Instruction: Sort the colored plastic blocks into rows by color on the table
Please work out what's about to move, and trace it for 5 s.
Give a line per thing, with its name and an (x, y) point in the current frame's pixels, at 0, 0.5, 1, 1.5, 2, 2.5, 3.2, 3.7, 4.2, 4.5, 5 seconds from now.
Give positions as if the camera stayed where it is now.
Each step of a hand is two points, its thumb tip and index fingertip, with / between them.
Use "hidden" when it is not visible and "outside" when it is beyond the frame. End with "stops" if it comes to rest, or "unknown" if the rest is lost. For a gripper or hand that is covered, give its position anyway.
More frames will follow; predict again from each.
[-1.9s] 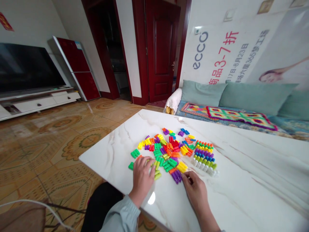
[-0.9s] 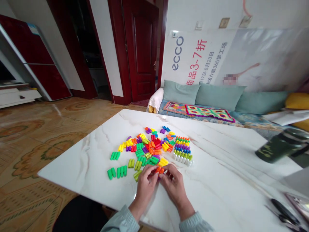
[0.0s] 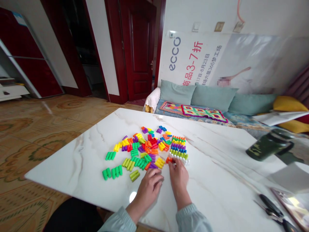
red plastic block: (130, 148) (130, 148) (130, 148) (130, 148) (130, 148) (130, 148) (130, 148) (130, 149) (147, 163) (157, 168) (156, 170)
left hand: (159, 182)/(166, 180) (161, 183)/(166, 183) (153, 176)/(159, 172) (124, 157)/(129, 152) (132, 161)/(137, 157) (146, 170)/(153, 163) (143, 164)/(147, 164) (129, 151)/(135, 145) (150, 160)/(148, 160) (157, 161)/(159, 167) (148, 168)/(150, 159)
right hand: (171, 162)/(171, 161) (171, 162)/(172, 160) (172, 161)/(174, 160) (173, 162)/(174, 162) (173, 162)/(173, 163) (171, 163)/(171, 164) (164, 167)/(164, 169) (164, 167)/(163, 170) (162, 168)/(161, 170) (160, 170)/(159, 168) (158, 171)/(160, 175)

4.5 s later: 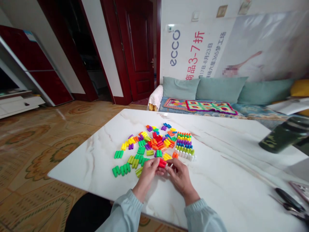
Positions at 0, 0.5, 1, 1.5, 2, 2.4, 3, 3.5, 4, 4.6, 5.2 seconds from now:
orange plastic block: (175, 155) (175, 155) (175, 155) (175, 155) (175, 155) (175, 155) (164, 150) hidden hidden hidden hidden
red plastic block: (163, 164) (162, 166) (162, 166) (165, 167) (164, 167) (163, 168) (165, 166) (165, 165) (165, 165) (182, 154) (176, 157)
red plastic block: hidden hidden hidden hidden (159, 138) (159, 138) (159, 138) (159, 138) (160, 140) (159, 139) (173, 167)
left hand: (162, 157)/(165, 163) (154, 164)/(156, 156) (159, 163)/(158, 158) (163, 164)/(163, 162) (147, 154)/(147, 145) (158, 155)/(161, 152) (163, 151)/(164, 149) (145, 143)/(147, 141) (161, 145)/(161, 144) (158, 140)/(160, 137) (171, 166)/(174, 165)
right hand: (166, 166)/(165, 164) (165, 167)/(167, 171) (165, 165)/(166, 169) (167, 163)/(166, 167) (166, 163)/(166, 167) (165, 168)/(164, 168) (167, 166)/(165, 167) (167, 164)/(166, 166) (167, 165)/(165, 166) (183, 157)/(182, 156) (182, 158)/(178, 155)

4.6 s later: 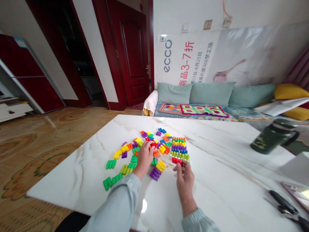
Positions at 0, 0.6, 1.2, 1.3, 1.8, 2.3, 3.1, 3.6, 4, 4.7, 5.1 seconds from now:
red plastic block: (177, 160) (172, 163) stops
red plastic block: (153, 145) (168, 176) (162, 169) (162, 169) (162, 169) (162, 170) (163, 167) (166, 168) (180, 165) stops
left hand: (152, 147)/(155, 143) (166, 174)/(169, 172) (161, 169)/(163, 167) (161, 170)/(163, 167) (161, 169)/(163, 167) (161, 168)/(164, 167) (161, 168)/(163, 165) (165, 170)/(165, 167) (164, 169)/(167, 168) (160, 168)/(163, 170) (159, 168)/(163, 172)
right hand: (178, 164)/(178, 162) (177, 165)/(173, 161) (190, 165)/(195, 161) (189, 165)/(196, 160) (187, 162)/(191, 157) (174, 164)/(175, 162) (164, 172)/(164, 167) (164, 170)/(167, 167) (181, 165)/(181, 162) (169, 170)/(170, 176) (160, 171)/(159, 179)

